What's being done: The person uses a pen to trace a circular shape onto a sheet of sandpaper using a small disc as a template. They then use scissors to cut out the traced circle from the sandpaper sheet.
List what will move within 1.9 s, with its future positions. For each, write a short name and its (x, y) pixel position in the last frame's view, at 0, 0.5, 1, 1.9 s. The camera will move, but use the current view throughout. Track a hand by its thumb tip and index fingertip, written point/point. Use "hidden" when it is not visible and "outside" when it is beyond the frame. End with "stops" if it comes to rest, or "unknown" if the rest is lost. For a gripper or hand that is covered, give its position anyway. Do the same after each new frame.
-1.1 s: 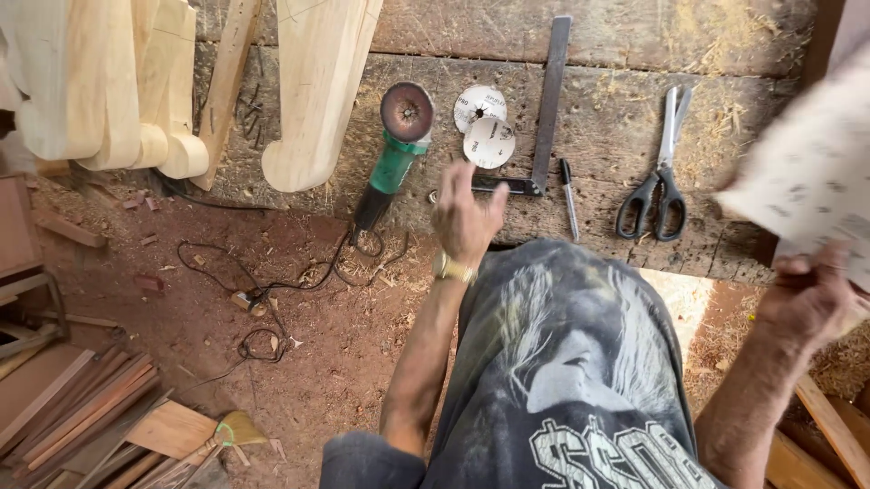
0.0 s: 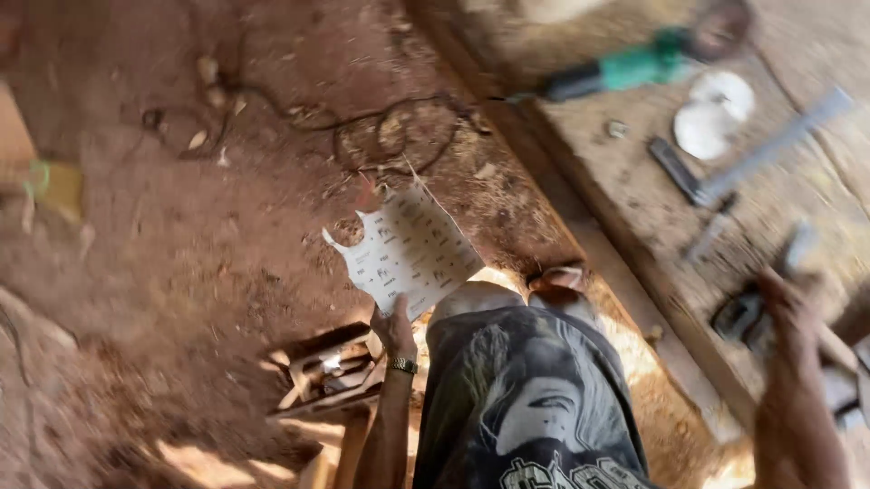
sheet of sandpaper with printed white back: (406, 250) (291, 437) (265, 406) (218, 333)
black-handled scissors: (764, 288) hidden hidden (273, 353)
left hand: (398, 290)/(377, 296) (323, 452)/(324, 455) (299, 429)/(302, 422) (249, 409)/(247, 390)
right hand: (764, 275)/(771, 270) (519, 217)/(523, 217) (435, 257)/(446, 260) (253, 342)/(263, 318)

